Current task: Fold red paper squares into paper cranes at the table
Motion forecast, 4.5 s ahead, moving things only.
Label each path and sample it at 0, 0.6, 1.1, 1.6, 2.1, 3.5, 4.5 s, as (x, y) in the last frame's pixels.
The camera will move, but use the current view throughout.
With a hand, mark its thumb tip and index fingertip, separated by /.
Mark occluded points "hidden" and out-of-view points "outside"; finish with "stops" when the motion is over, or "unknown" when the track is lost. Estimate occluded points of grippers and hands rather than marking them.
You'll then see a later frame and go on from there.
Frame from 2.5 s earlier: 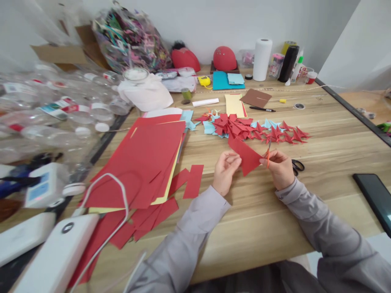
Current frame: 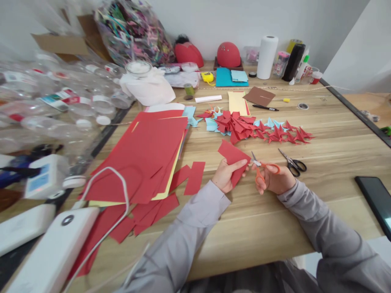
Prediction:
red paper square folded into a triangle: (236, 164) (238, 167) (237, 167) (238, 166) (240, 169) stops
orange-handled scissors: (259, 165) (257, 167) (257, 168) (257, 166) (258, 167) (259, 168) (267, 155)
right hand: (266, 167)/(252, 169) (264, 166)/(256, 175) (267, 167)/(256, 175) (267, 164)/(257, 174) (267, 164)/(258, 174) (266, 162)/(259, 178) (275, 156)/(268, 163)

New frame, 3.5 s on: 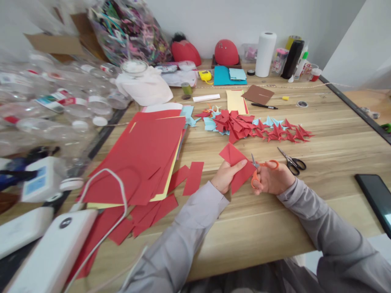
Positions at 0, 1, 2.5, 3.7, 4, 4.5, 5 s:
red paper square folded into a triangle: (240, 172) (240, 172) (246, 156) (256, 151) (253, 154) (246, 163) (242, 168)
orange-handled scissors: (258, 168) (265, 154) (265, 153) (274, 147) (272, 148) (267, 156) (261, 159)
red rectangular paper strip: (232, 154) (229, 153) hidden (232, 159) (225, 162) (194, 176) (194, 176)
left hand: (248, 161)/(248, 161) (247, 160)/(252, 160) (251, 167)/(244, 151) (238, 157)/(238, 157) (227, 168)/(228, 168) (242, 161)/(237, 152) (239, 161)/(241, 159)
right hand: (265, 162)/(257, 178) (274, 155)/(267, 162) (259, 160)/(259, 152) (266, 153)/(269, 152) (265, 154)/(266, 150) (258, 164)/(260, 154) (253, 169)/(254, 158)

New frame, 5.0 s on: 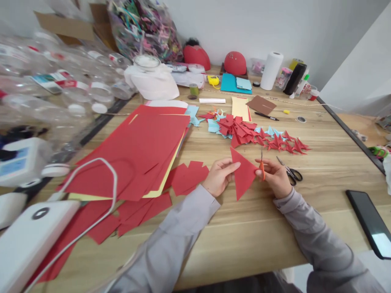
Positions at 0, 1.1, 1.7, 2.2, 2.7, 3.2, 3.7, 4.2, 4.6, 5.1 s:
red paper square folded into a triangle: (243, 173) (242, 172) (241, 174) (241, 174) (241, 176) (246, 178) (244, 184) stops
orange-handled scissors: (262, 166) (256, 168) (254, 174) (254, 174) (253, 172) (258, 175) (255, 176) stops
right hand: (254, 175)/(256, 165) (255, 175)/(256, 166) (253, 181)/(253, 171) (253, 180)/(254, 173) (253, 178)/(255, 172) (252, 182)/(254, 174) stops

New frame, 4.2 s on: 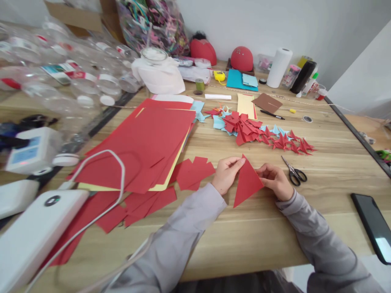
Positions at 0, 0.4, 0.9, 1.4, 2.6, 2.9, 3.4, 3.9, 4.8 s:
red paper square folded into a triangle: (247, 182) (246, 182) (247, 183) (247, 187) stops
left hand: (247, 160)/(246, 166) (246, 161)/(247, 166) (247, 160)/(247, 166) (249, 163)/(246, 171) (250, 162)/(246, 171) (249, 162)/(247, 171) (250, 164)/(247, 172) stops

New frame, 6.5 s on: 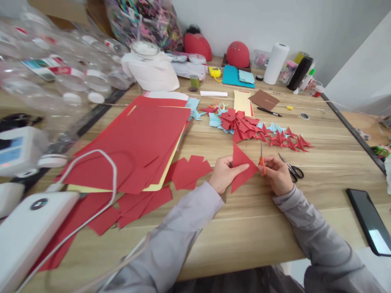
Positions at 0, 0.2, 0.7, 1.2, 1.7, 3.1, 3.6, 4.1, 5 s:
red paper square folded into a triangle: (243, 167) (236, 160) (235, 159) (236, 160) (237, 162) (238, 164) (241, 167) stops
orange-handled scissors: (262, 161) (262, 164) (262, 169) (258, 171) (258, 172) stops
left hand: (251, 166)/(246, 164) (244, 159)/(241, 156) (243, 158)/(240, 155) (245, 159)/(241, 159) (245, 157)/(242, 161) (247, 160)/(244, 164) (245, 156)/(245, 163) (249, 160)/(244, 165) (248, 159)/(245, 162)
right hand: (258, 168)/(262, 162) (259, 171)/(261, 163) (258, 175)/(260, 166) (256, 178)/(258, 170) (255, 177)/(258, 170) (254, 179)/(257, 171) (254, 178)/(257, 171) (255, 177)/(257, 171) (253, 180)/(256, 172)

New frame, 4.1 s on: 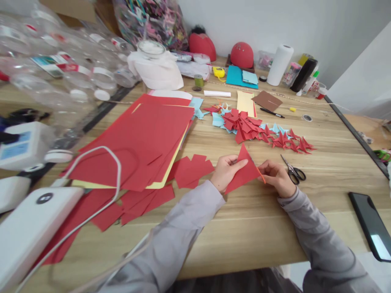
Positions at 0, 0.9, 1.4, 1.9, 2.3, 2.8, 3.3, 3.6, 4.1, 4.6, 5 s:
red paper square folded into a triangle: (244, 169) (244, 169) (244, 169) (244, 170) (245, 169) (246, 163) (249, 164) (256, 160) (261, 160) (260, 162) (251, 161)
orange-handled scissors: (261, 175) (260, 175) (260, 175) (261, 175) (271, 160) (307, 166) (303, 166) stops
left hand: (251, 160)/(247, 165) (251, 159)/(248, 162) (251, 160)/(248, 163) (251, 161)/(248, 165) (248, 158)/(248, 160) (244, 155)/(242, 160) (246, 155)/(247, 156) (259, 179)/(249, 157) (260, 176)/(247, 166) (259, 177)/(248, 162) (251, 164)/(246, 155)
right hand: (257, 178)/(259, 172) (256, 181)/(259, 173) (257, 179)/(258, 171) (257, 178)/(258, 172) (269, 163)/(272, 158) (307, 170)/(307, 164) (254, 166)/(254, 168) (261, 163)/(260, 155) (253, 174)/(264, 146) (256, 169)/(261, 148) (262, 166)/(266, 148)

